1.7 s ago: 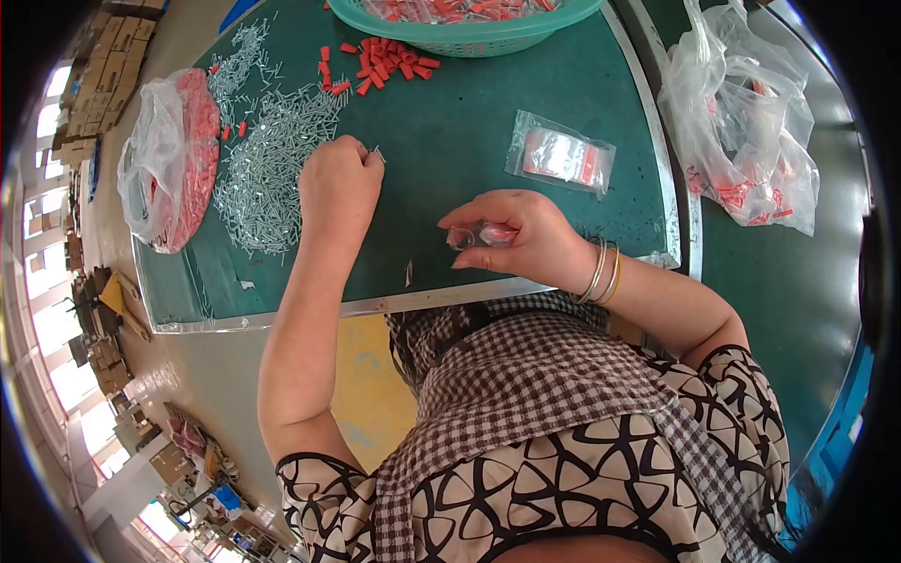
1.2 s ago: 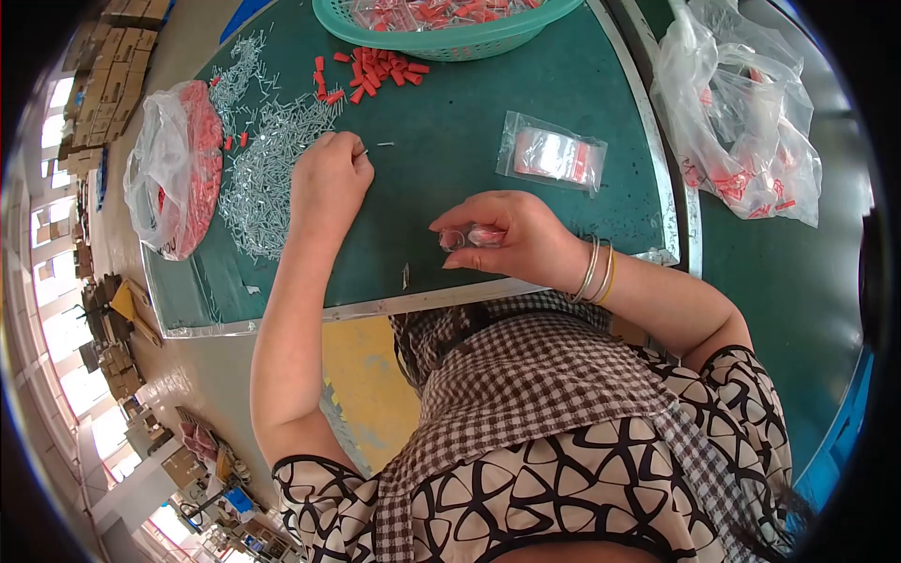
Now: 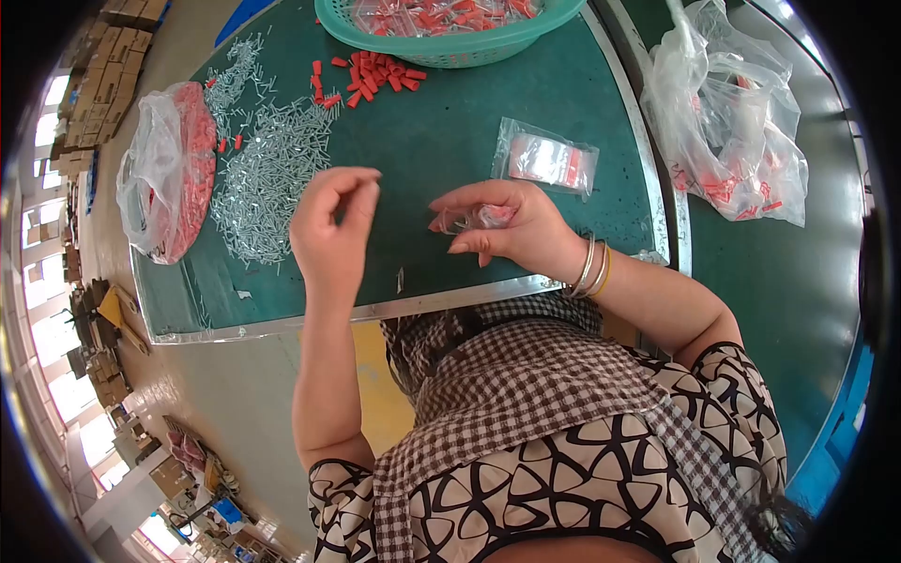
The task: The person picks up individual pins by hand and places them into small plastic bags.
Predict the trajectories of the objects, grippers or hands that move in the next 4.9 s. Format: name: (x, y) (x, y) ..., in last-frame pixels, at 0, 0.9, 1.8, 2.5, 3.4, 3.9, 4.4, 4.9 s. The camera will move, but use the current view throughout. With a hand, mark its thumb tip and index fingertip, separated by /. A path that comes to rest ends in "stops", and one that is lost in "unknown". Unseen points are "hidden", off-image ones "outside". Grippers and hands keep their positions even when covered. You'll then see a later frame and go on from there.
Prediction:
bunch of empty zip bags: (494, 215) (492, 212) (498, 208) (499, 205) (492, 219) (491, 220) (494, 213) (508, 182)
left hand: (368, 186)/(369, 173) (435, 227)/(445, 201) (359, 96)/(350, 88) (444, 228)/(452, 211) (433, 227)/(431, 218) (437, 228)/(434, 222) (434, 225)/(430, 223) (389, 116)/(387, 99)
right hand: (452, 248)/(433, 208) (449, 242)/(435, 202) (453, 237)/(436, 200) (456, 235)/(438, 194) (459, 230)/(457, 218) (462, 229)/(461, 219) (459, 222)/(460, 215) (489, 172)/(450, 162)

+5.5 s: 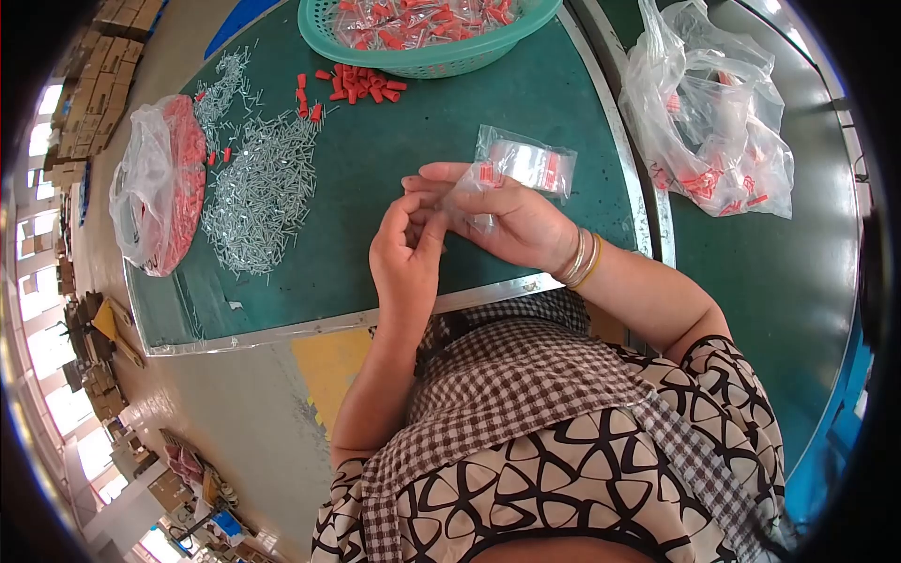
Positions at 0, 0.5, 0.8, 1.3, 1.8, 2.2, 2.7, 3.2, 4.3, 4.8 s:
small clear zip bag: (453, 205) (410, 195) (401, 199) (415, 216) (429, 255) (432, 262) (417, 251) (419, 235) (429, 235) (437, 214)
bunch of empty zip bags: (479, 193) (483, 187) (490, 182) (488, 195) (476, 219) (472, 224) (473, 220) (472, 222) (468, 230) (469, 235)
left hand: (443, 212)/(437, 200) (384, 211)/(387, 206) (372, 224)/(376, 221) (383, 238)/(384, 232) (422, 237)/(418, 222) (420, 236)/(420, 238) (409, 232)/(405, 232) (412, 239)/(408, 234) (417, 239)/(420, 235) (424, 240)/(425, 236)
right hand: (457, 196)/(421, 174) (472, 178)/(449, 159) (454, 177)/(461, 204) (445, 201)/(432, 196) (437, 236)/(436, 239) (434, 240)/(447, 244) (438, 239)/(435, 243) (439, 237)/(438, 238) (447, 245)/(445, 243) (450, 243)/(463, 236)

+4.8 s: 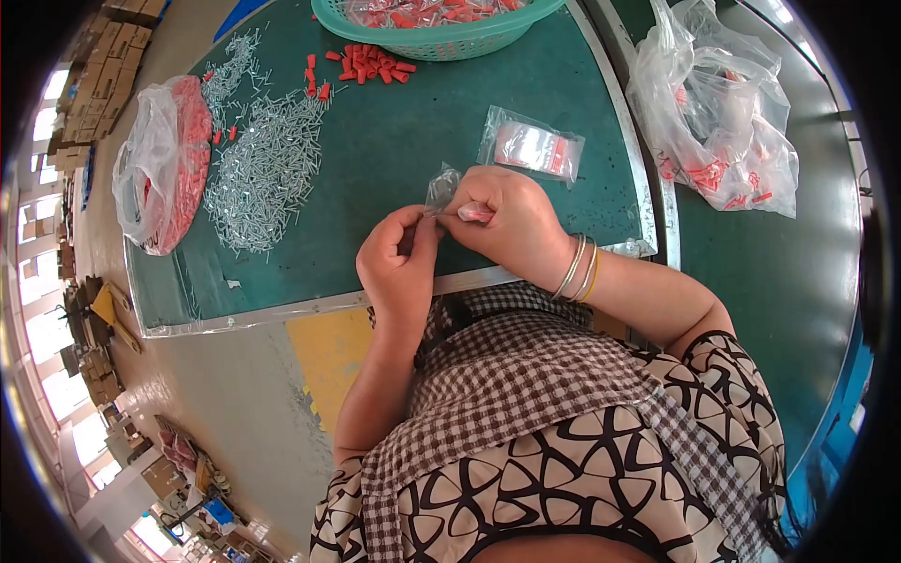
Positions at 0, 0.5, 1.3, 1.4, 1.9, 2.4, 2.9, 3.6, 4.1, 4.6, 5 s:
small clear zip bag: (442, 191) (437, 222) (439, 224) (438, 226) (444, 237) (444, 247) (448, 245) (444, 248) (438, 232) stops
bunch of empty zip bags: (474, 213) (459, 246) (470, 225) (468, 229) (468, 238) (468, 231) (472, 227) (471, 231) (477, 220) stops
left hand: (428, 218)/(429, 213) (418, 223)/(415, 227) (414, 239)/(415, 228) (426, 253)/(433, 234) (434, 255)/(441, 237) (434, 267)/(436, 251) (430, 265)/(434, 246) (423, 265)/(432, 252) (303, 189)/(295, 177) (306, 173)/(302, 160) (321, 159)/(321, 153)
right hand: (454, 220)/(468, 213) (462, 244)/(411, 204) (444, 256)/(427, 214) (441, 258)/(425, 219) (445, 276)/(426, 233) (446, 288)/(420, 238) (450, 275)/(433, 240) (450, 279)/(430, 236) (445, 263)/(425, 223) stops

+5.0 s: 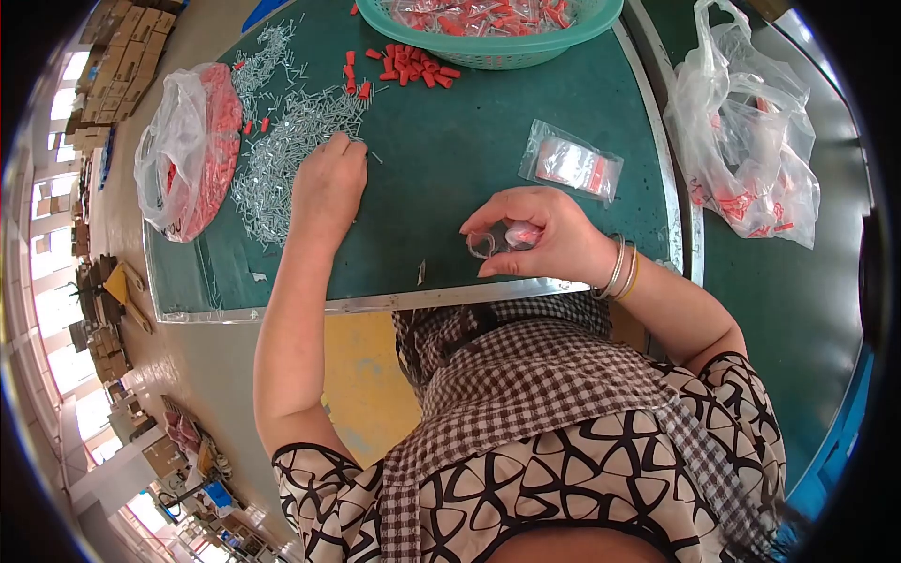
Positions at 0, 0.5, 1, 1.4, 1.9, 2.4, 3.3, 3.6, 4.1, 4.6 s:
small clear zip bag: (483, 243) (484, 237) (484, 240) (484, 239) (491, 222) (495, 219) (502, 205) (492, 209) (495, 207) (491, 216)
bunch of empty zip bags: (522, 235) (524, 231) (524, 231) (524, 230) (526, 217) (536, 215) stops
pinch of silver pins: hidden (358, 157) (362, 156) (360, 157) (482, 223) (497, 222) hidden hidden hidden hidden
red plastic cap: hidden hidden hidden hidden hidden hidden hidden hidden (391, 75) (488, 216)
left hand: (361, 160)/(361, 154) (359, 159)/(353, 155) (363, 162)/(356, 159) (358, 162)/(354, 160) (471, 229)/(468, 211) (393, 116)/(394, 106) (497, 216)/(490, 201) (390, 116)/(389, 107) (394, 75)/(391, 69) (481, 241)/(484, 209)
right hand: (486, 274)/(472, 234) (487, 266)/(473, 228) (487, 268)/(473, 227) (486, 273)/(472, 231) (485, 255)/(474, 205) (490, 254)/(477, 208) (492, 235)/(481, 188) (491, 242)/(476, 195) (494, 238)/(478, 191) (491, 245)/(474, 198)

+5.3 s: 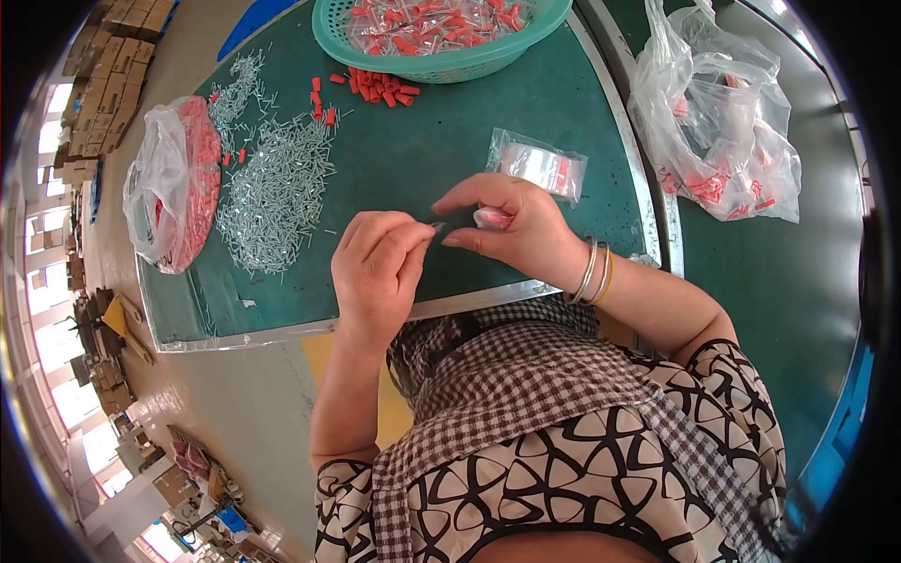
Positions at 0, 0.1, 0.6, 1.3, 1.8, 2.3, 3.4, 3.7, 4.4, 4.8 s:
small clear zip bag: (436, 229) (438, 230) (445, 241) (415, 161) hidden hidden hidden hidden hidden hidden
small clear zip bag: hidden hidden hidden hidden hidden (466, 196) (412, 219) (439, 221) (397, 218) (394, 220)
bunch of empty zip bags: (491, 218) (489, 222) (491, 224) (511, 175) (500, 180) (495, 184) (496, 193) (502, 191) stops
left hand: (420, 234)/(424, 228) (429, 237)/(429, 227) (433, 238)/(429, 234) (373, 149)/(371, 142) (456, 202)/(449, 191) (449, 207)/(446, 204) (382, 236)/(386, 234) (405, 235)/(404, 236) (365, 245)/(369, 245) (360, 246)/(366, 246)
right hand: (455, 245)/(444, 207) (456, 243)/(448, 217) (460, 237)/(456, 229) (468, 181)/(462, 194) (488, 169)/(452, 151) (477, 189)/(447, 165) (455, 194)/(446, 207) (459, 198)/(460, 208) (478, 191)/(457, 193) (458, 208)/(499, 219)

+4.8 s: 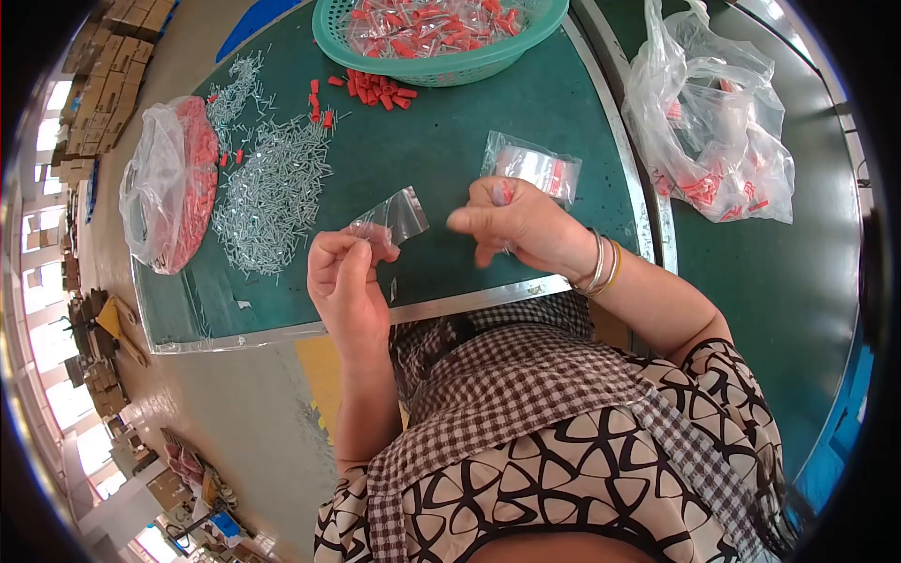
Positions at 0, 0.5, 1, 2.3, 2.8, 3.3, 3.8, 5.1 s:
small clear zip bag: (390, 220) (388, 229) (419, 228) (429, 244) (446, 215) stops
bunch of empty zip bags: (503, 196) (488, 199) (491, 202) (488, 216) (479, 240) (477, 236) (479, 231) (484, 228)
left hand: (356, 245)/(362, 245) (360, 249)/(365, 249) (391, 257)/(393, 253) (401, 230)/(391, 225) (429, 246)/(429, 241) (430, 247)/(434, 241) (426, 249)/(432, 240) (424, 240)/(420, 239)
right hand: (454, 209)/(494, 219) (451, 210)/(423, 200) (447, 220)/(439, 222) (449, 239)/(451, 240) (454, 249)/(456, 241) (456, 248)/(461, 239) (455, 253)/(457, 241) (461, 246)/(466, 237)

